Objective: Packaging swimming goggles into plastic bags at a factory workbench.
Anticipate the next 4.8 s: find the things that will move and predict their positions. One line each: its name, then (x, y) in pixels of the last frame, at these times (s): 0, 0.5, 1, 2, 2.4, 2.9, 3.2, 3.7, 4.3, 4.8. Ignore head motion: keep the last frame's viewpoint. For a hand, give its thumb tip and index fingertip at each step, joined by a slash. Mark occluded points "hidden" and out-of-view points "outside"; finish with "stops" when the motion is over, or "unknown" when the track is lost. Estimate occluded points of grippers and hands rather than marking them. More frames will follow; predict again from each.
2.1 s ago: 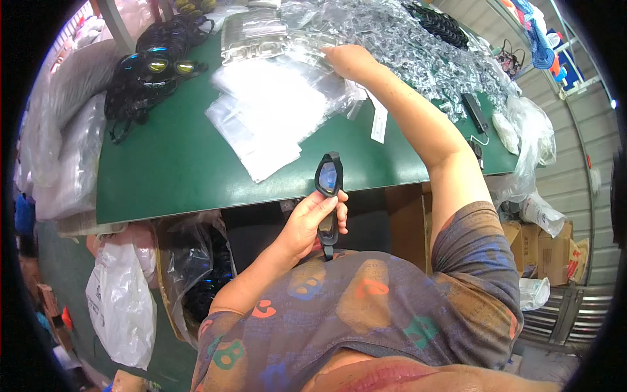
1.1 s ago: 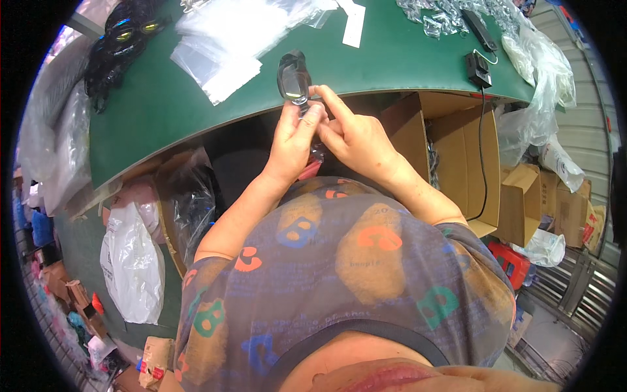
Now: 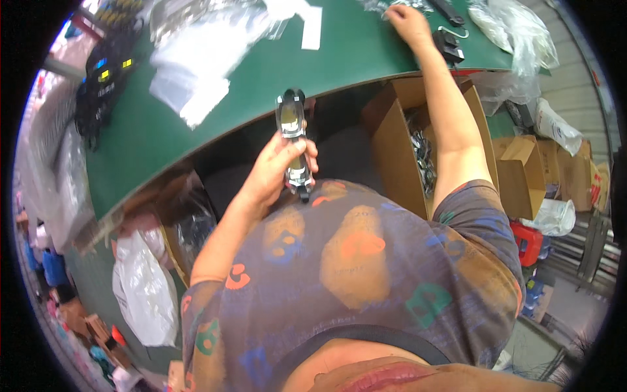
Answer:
black swimming goggles: (295, 142) (300, 143) (287, 150) (292, 144) (258, 141) (306, 148) (304, 144) (303, 136) (303, 142) (306, 143)
clear plastic goggle holder: (295, 140) (299, 142) (286, 150) (274, 144) (284, 143) (295, 141) (292, 136) (291, 129) (293, 135) hidden
small clear accessory packet: (388, 12) (302, 142) (285, 149) (273, 144) hidden hidden hidden hidden hidden hidden
white paper label strip: (312, 28) (312, 28) (312, 28) (292, 144) (263, 133) (313, 141) (313, 139) (312, 132) (309, 137) (313, 140)
left hand: (303, 144)/(306, 126) (306, 148)/(311, 136) (295, 153)/(297, 142) (285, 144)/(303, 131) (256, 136)/(266, 125) (306, 147)/(313, 135) (298, 138)/(317, 142) (294, 133)/(317, 135) (304, 144)/(312, 133) (283, 132)/(320, 143)
right hand: (387, 12)/(389, 8) (313, 154)/(309, 146) (309, 96)/(308, 68) (334, 147)/(326, 140) (339, 146)/(323, 143) (301, 79)/(311, 48) (317, 73)/(334, 42) (311, 73)/(322, 41) (303, 82)/(318, 50) (310, 80)/(321, 54)

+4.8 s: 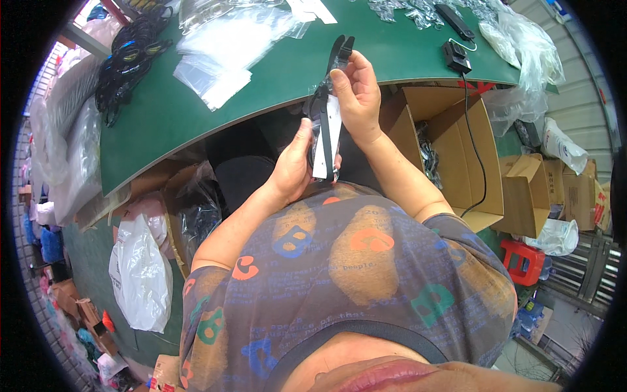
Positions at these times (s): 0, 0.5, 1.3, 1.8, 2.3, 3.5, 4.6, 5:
black swimming goggles: (321, 132) (319, 136) (313, 137) (313, 137) (300, 131) (304, 137) (293, 132) (296, 132)
clear plastic goggle holder: hidden hidden (308, 140) (307, 138) (298, 129) hidden (278, 119) (282, 119)
white paper label strip: (327, 136) (334, 141) (327, 141) (323, 140) (316, 134) (310, 128) (289, 123) (293, 124)
left hand: (301, 119)/(334, 135) (308, 121)/(328, 125) (307, 129)/(323, 134) (309, 133)/(325, 133) (297, 130)/(308, 113) (302, 137)/(310, 123) (291, 136)/(308, 122) (297, 138)/(316, 119)
right hand: (331, 75)/(342, 54) (318, 81)/(334, 59) (319, 87)/(324, 68) (318, 90)/(321, 70) (350, 76)/(332, 88) (311, 120)/(316, 118) (325, 108)/(327, 128) (347, 98)/(324, 103)

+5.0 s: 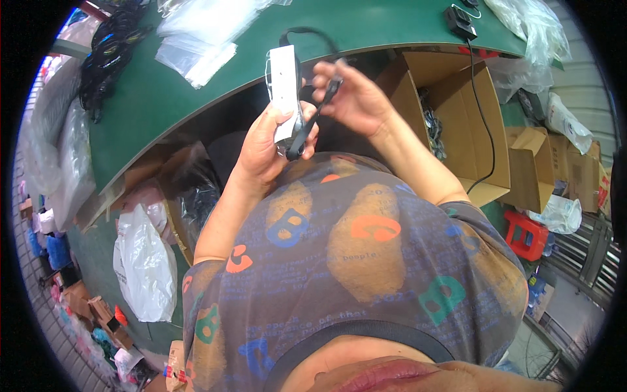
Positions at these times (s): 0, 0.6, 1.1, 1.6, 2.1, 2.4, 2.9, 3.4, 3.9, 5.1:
black swimming goggles: (288, 101) (304, 111) (297, 125) (298, 135) (296, 129) (292, 118) (300, 105) (342, 81) (335, 92) (317, 111)
clear plastic goggle holder: (271, 88) (293, 101) hidden hidden hidden hidden hidden hidden hidden hidden
white paper label strip: (285, 93) (305, 106) (297, 127) (291, 148) hidden hidden hidden hidden hidden hidden
clear plastic zip bag: hidden hidden hidden hidden hidden hidden (191, 40) (295, 93) (306, 118) (297, 108)
left hand: (289, 107)/(309, 86) (307, 113)/(317, 114) (297, 123)/(313, 123) (284, 118)/(313, 130) (265, 103)/(309, 139) (297, 129)/(295, 99) (228, 69)/(205, 38) (295, 123)/(299, 121) (306, 119)/(300, 121) (292, 110)/(293, 110)
right hand: (343, 63)/(317, 68) (307, 37)/(305, 20) (306, 102)/(286, 96) (325, 126)/(305, 124) (321, 133)/(301, 114) (313, 150)/(295, 131) (299, 129)/(298, 121) (330, 96)/(323, 89) (322, 116)/(321, 104) (316, 132)/(317, 110)

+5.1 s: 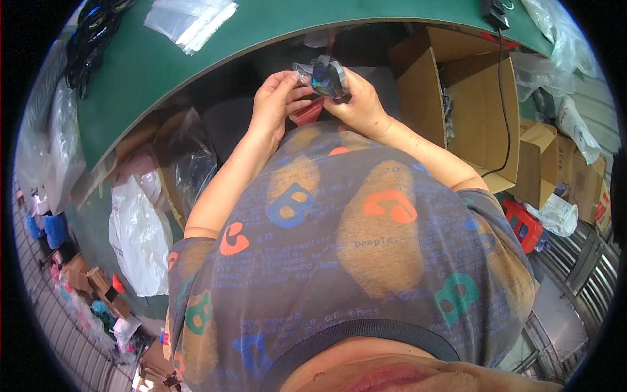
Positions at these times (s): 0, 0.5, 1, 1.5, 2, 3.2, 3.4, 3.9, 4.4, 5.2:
black swimming goggles: (327, 80) (329, 84) (325, 86) (331, 87) (311, 86) (317, 83) (318, 87) (317, 91) (312, 87) (308, 99)
clear plastic zip bag: (306, 76) (310, 85) (302, 67) (309, 65) (295, 70) (314, 73) (309, 76) (313, 84) (306, 80) (309, 99)
left hand: (298, 77)/(299, 77) (304, 71)/(304, 67) (316, 91)/(316, 85) (313, 95)/(313, 91) (319, 87)/(317, 75) (307, 90)/(305, 85) (310, 93)/(310, 89) (306, 91)/(307, 88) (316, 96)/(317, 93) (310, 109)/(295, 106)
right hand: (325, 103)/(327, 79) (333, 111)/(340, 87) (328, 104)/(335, 98) (327, 98)/(315, 91) (315, 109)/(305, 104) (325, 88)/(318, 86) (324, 91)/(325, 88) (322, 91)/(324, 87) (318, 83)/(320, 83) (321, 74)/(319, 76)

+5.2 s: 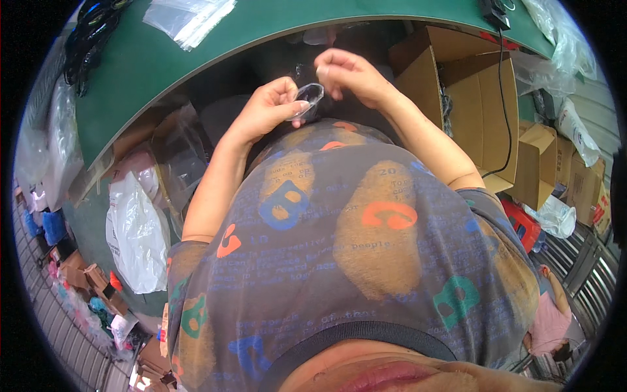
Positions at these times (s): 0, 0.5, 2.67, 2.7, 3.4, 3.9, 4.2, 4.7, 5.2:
black swimming goggles: (306, 96) (312, 112) (313, 102) (314, 102) (314, 104) stops
clear plastic zip bag: (307, 96) (310, 109) (313, 94) (313, 93) (309, 93) (301, 93) stops
left hand: (307, 106)/(293, 103) (295, 105)/(281, 90) (303, 89)/(302, 88) (303, 89)/(303, 88) (306, 102)/(295, 89) (299, 100)/(299, 86) (303, 99)/(306, 89) (301, 98)/(290, 69) unknown
right hand: (320, 71)/(317, 73) (302, 86)/(301, 115) (328, 85)/(321, 82) (325, 86)/(319, 82) (328, 83)/(322, 85) (320, 82)/(314, 84) (322, 87)/(317, 81) stops

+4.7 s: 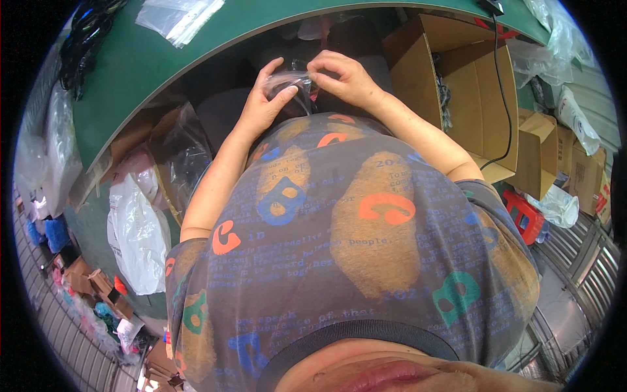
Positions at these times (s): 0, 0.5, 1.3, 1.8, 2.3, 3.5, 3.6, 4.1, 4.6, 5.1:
black swimming goggles: (303, 98) (303, 97) (304, 99) hidden hidden hidden hidden (301, 88) (486, 93) hidden
clear plastic zip bag: (294, 85) (292, 84) (286, 84) (282, 87) (283, 88) (284, 94) (280, 86) (300, 87) (484, 89) hidden
right hand: (314, 80)/(311, 72) (311, 78)/(309, 72) (301, 78)/(298, 74) (296, 81)/(293, 77) (295, 85)/(290, 78) (283, 89)/(282, 80) (289, 83)/(289, 72) (321, 91)/(317, 85) (495, 87)/(494, 84) (457, 63)/(459, 50)

